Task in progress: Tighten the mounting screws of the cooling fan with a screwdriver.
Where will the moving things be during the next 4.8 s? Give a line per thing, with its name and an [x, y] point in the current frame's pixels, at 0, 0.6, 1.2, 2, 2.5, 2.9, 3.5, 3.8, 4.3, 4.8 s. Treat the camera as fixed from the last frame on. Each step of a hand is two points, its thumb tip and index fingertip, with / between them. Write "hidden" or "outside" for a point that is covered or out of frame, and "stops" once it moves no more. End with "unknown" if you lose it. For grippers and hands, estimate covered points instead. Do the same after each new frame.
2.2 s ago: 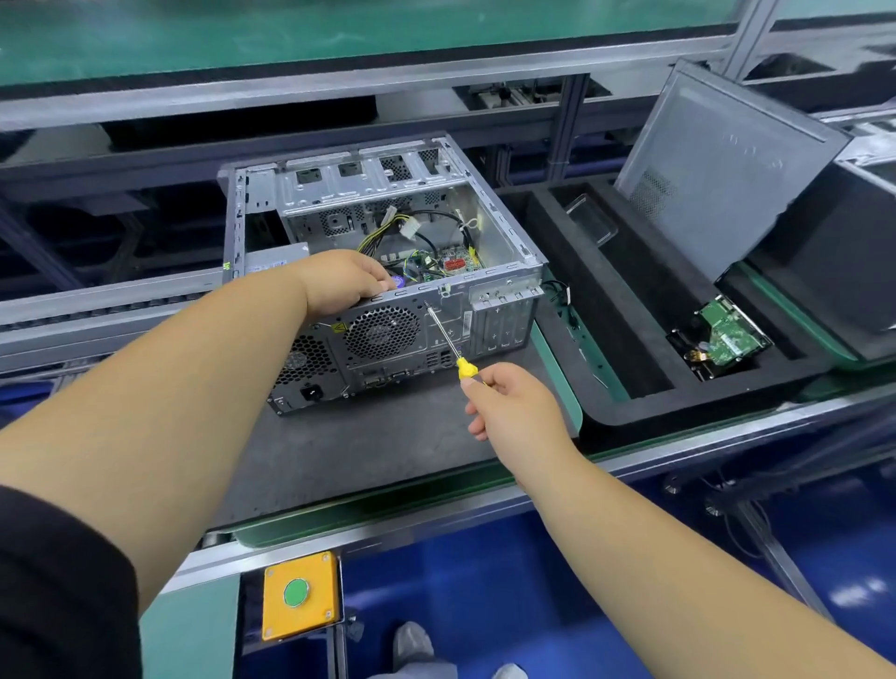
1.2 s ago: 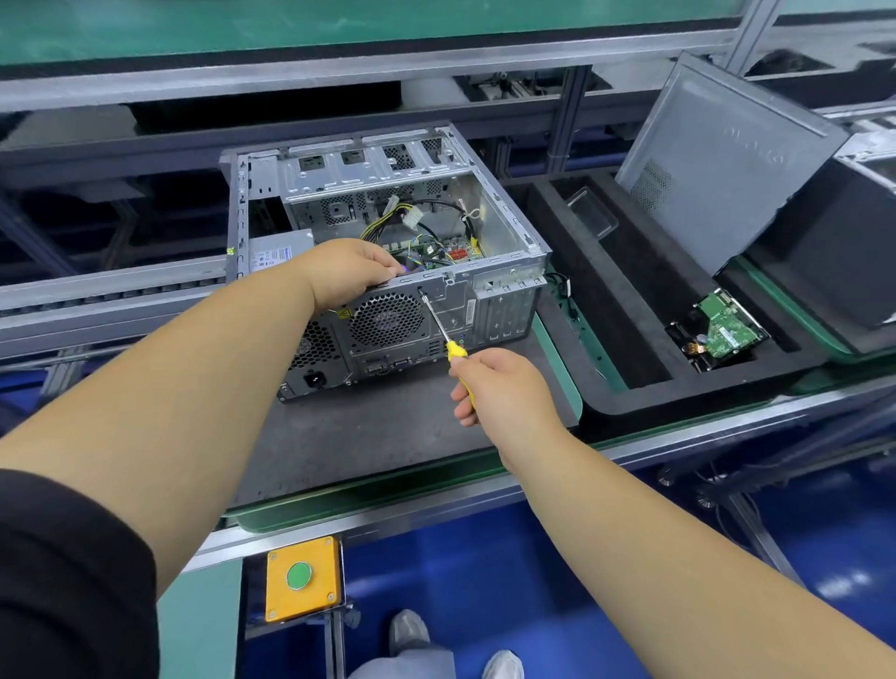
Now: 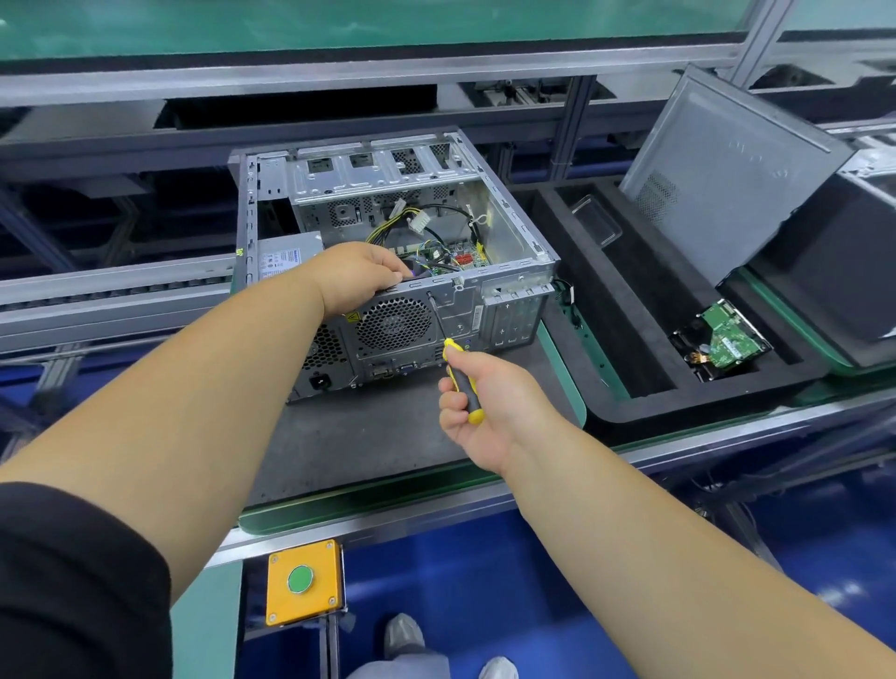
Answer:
right hand: [440, 354]/[441, 367] [440, 355]/[442, 367] [448, 350]/[438, 373] [440, 355]/[441, 373] [441, 350]/[441, 373] [438, 349]/[439, 370] [444, 353]/[440, 378] [461, 347]/[430, 378] [455, 338]/[433, 372] [436, 346]/[441, 365]

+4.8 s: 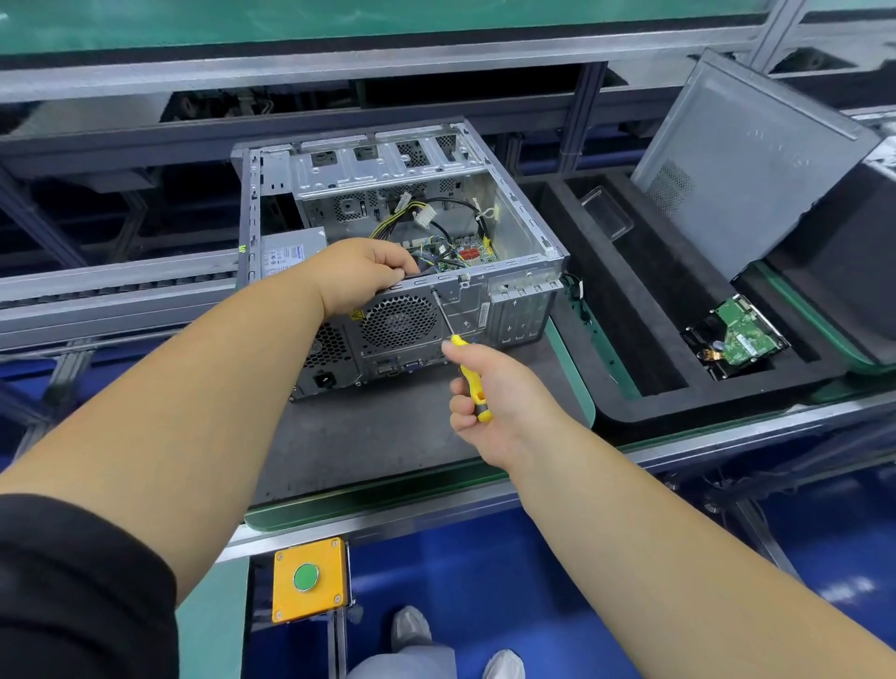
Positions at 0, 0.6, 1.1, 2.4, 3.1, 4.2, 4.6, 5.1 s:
yellow and black screwdriver: [459, 346] [457, 354] [456, 353] [456, 350] [463, 353] [567, 211] [628, 211] [657, 256]
left hand: [398, 271]/[418, 279] [397, 270]/[418, 278] [398, 270]/[417, 278] [397, 270]/[417, 277] [397, 269]/[417, 277] [451, 285]/[422, 279] [517, 206]/[493, 225] [668, 211]/[682, 197]
right hand: [441, 345]/[446, 364] [461, 348]/[440, 376] [453, 347]/[442, 375] [450, 341]/[447, 364] [472, 349]/[443, 374] [576, 210]/[545, 229] [627, 229]/[608, 228] [664, 250]/[669, 251]

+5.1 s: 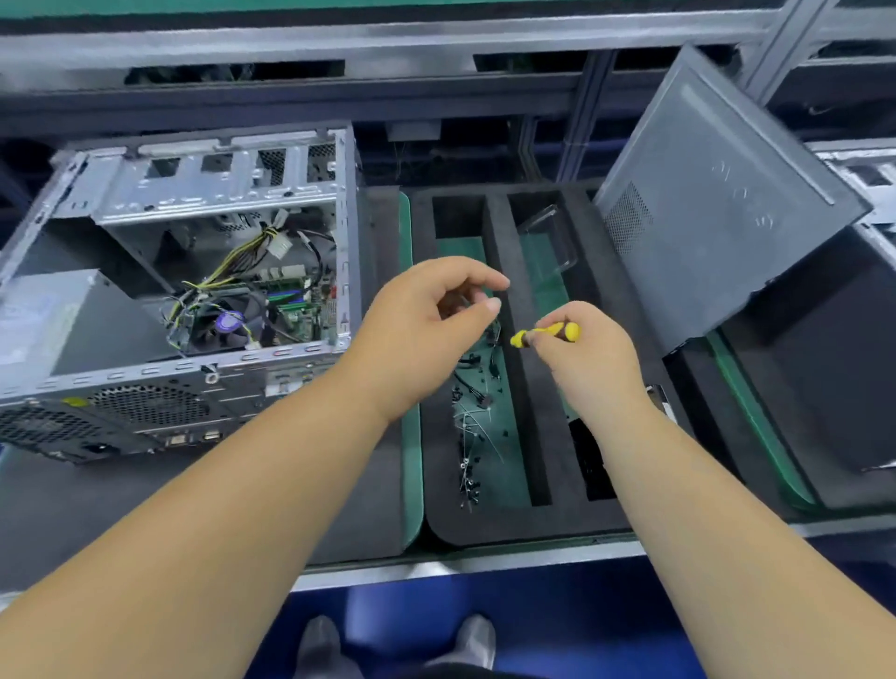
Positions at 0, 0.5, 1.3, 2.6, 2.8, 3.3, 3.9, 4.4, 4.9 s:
yellow and black screwdriver: [524, 337] [505, 394] [591, 310] [473, 244] [344, 255] [42, 369] [65, 438] [64, 502] [50, 521]
left hand: [490, 305]/[509, 289] [462, 327]/[478, 314] [495, 330]/[515, 330] [363, 247]/[367, 257] [237, 237]/[236, 249] outside [59, 327]/[109, 324] [81, 349]/[70, 369] [75, 355]/[50, 383]
right hand: [533, 332]/[540, 334] [490, 389]/[512, 394] [617, 271]/[628, 296] [504, 233]/[512, 230] [361, 257]/[376, 250] [68, 386]/[41, 368] [67, 451]/[64, 454] [68, 511]/[60, 518] [59, 517]/[38, 549]

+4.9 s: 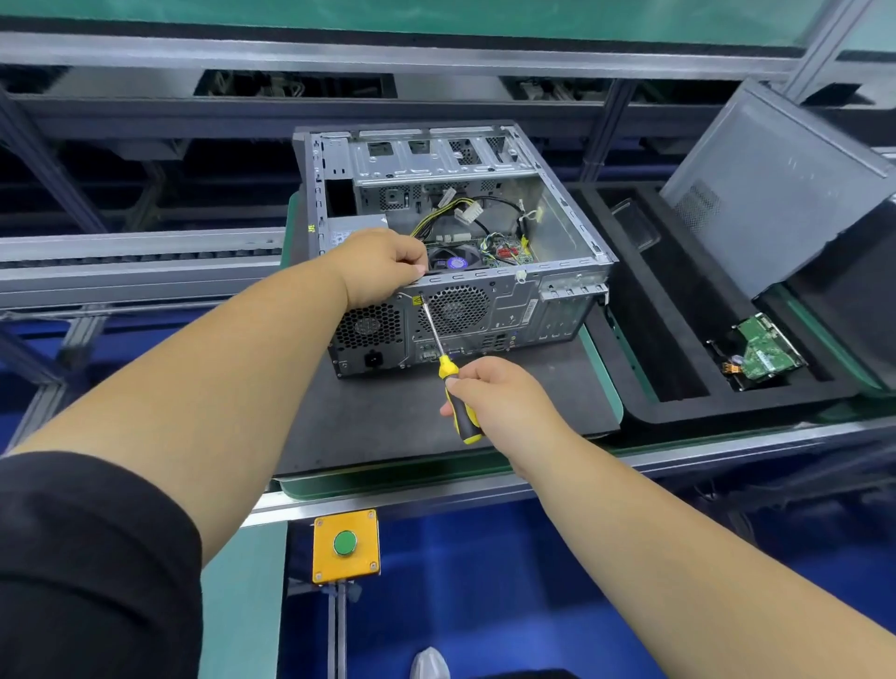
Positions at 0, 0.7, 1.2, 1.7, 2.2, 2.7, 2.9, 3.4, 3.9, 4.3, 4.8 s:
yellow and black screwdriver: [449, 371] [444, 358] [436, 356] [437, 356] [441, 355] stops
right hand: [452, 370]/[445, 390] [453, 367]/[430, 378] [431, 352]/[419, 371] [427, 351]/[417, 376] [442, 347]/[421, 377] [445, 341]/[420, 373] [447, 340]/[413, 373] [434, 341]/[416, 374] [443, 342]/[418, 373] [459, 345]/[419, 373] [459, 346]/[419, 372]

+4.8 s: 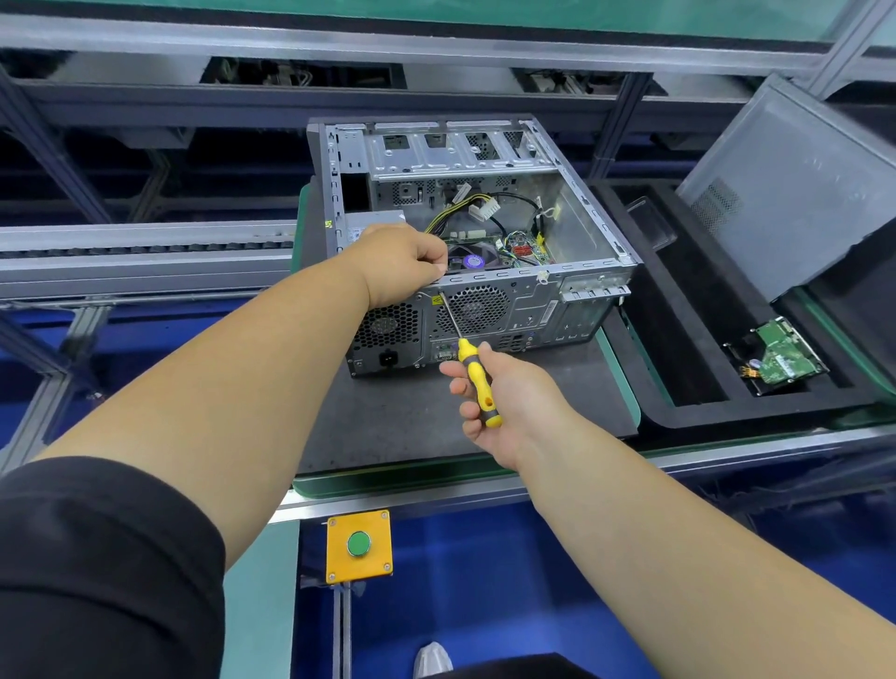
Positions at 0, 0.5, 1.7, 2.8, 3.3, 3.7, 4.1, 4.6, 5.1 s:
yellow and black screwdriver: [468, 354] [466, 355] [463, 355] [474, 355] [594, 286] [680, 265] [763, 254] [761, 294] [703, 353]
left hand: [430, 267]/[420, 281] [432, 266]/[422, 281] [434, 265]/[423, 282] [447, 263]/[423, 283] [450, 293]/[440, 279] [452, 296]/[452, 261] [609, 264]/[613, 220] [703, 303]/[708, 272] [655, 335]/[655, 315]
right hand: [480, 349]/[440, 376] [477, 346]/[438, 376] [453, 337]/[450, 368] [477, 343]/[456, 377] [596, 272]/[571, 296] [686, 258]/[644, 271] [766, 280]/[750, 271] [770, 284]/[767, 281] [700, 337]/[708, 344]

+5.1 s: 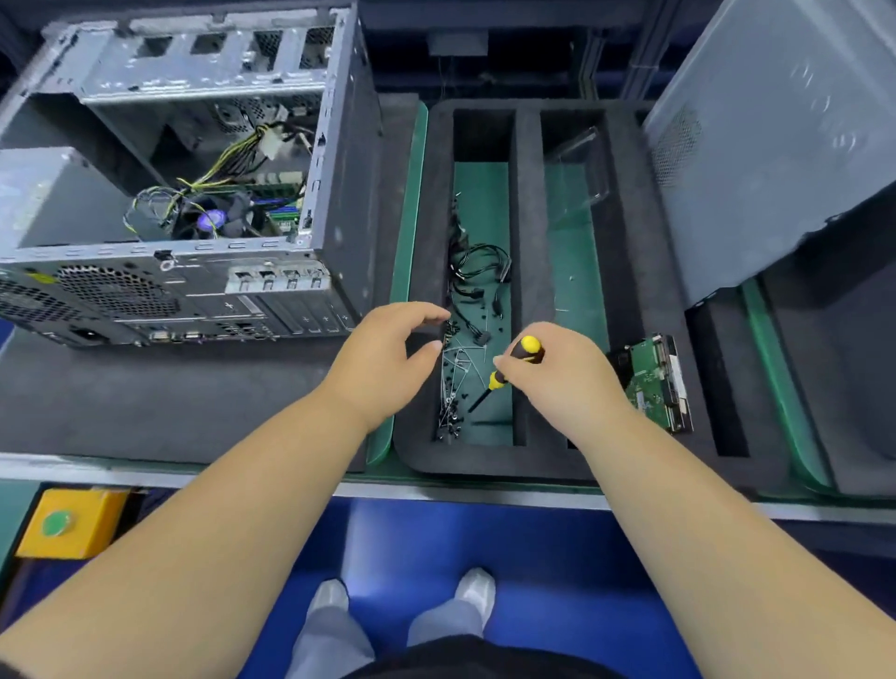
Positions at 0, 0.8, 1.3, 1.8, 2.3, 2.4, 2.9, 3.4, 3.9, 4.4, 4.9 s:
yellow and black screwdriver: [500, 377] [479, 390] [524, 352] [638, 267] [616, 230] [586, 228] [235, 246] [53, 350] [144, 407] [170, 413] [178, 402]
left hand: [433, 343]/[448, 313] [432, 341]/[445, 316] [445, 342]/[466, 325] [512, 295]/[522, 298] [466, 268]/[479, 264] [441, 262]/[454, 258] [185, 247]/[181, 249] outside/[12, 220] [84, 248]/[108, 226] [119, 243]/[148, 234] [120, 241]/[151, 231]
right hand: [500, 353]/[514, 363] [475, 372]/[492, 378] [532, 324]/[540, 342] [689, 218]/[675, 240] [687, 176]/[668, 203] [656, 177]/[641, 204] [283, 218]/[273, 212] [57, 390]/[83, 371] [142, 432]/[147, 428] [173, 425]/[160, 434] [174, 412]/[179, 417]

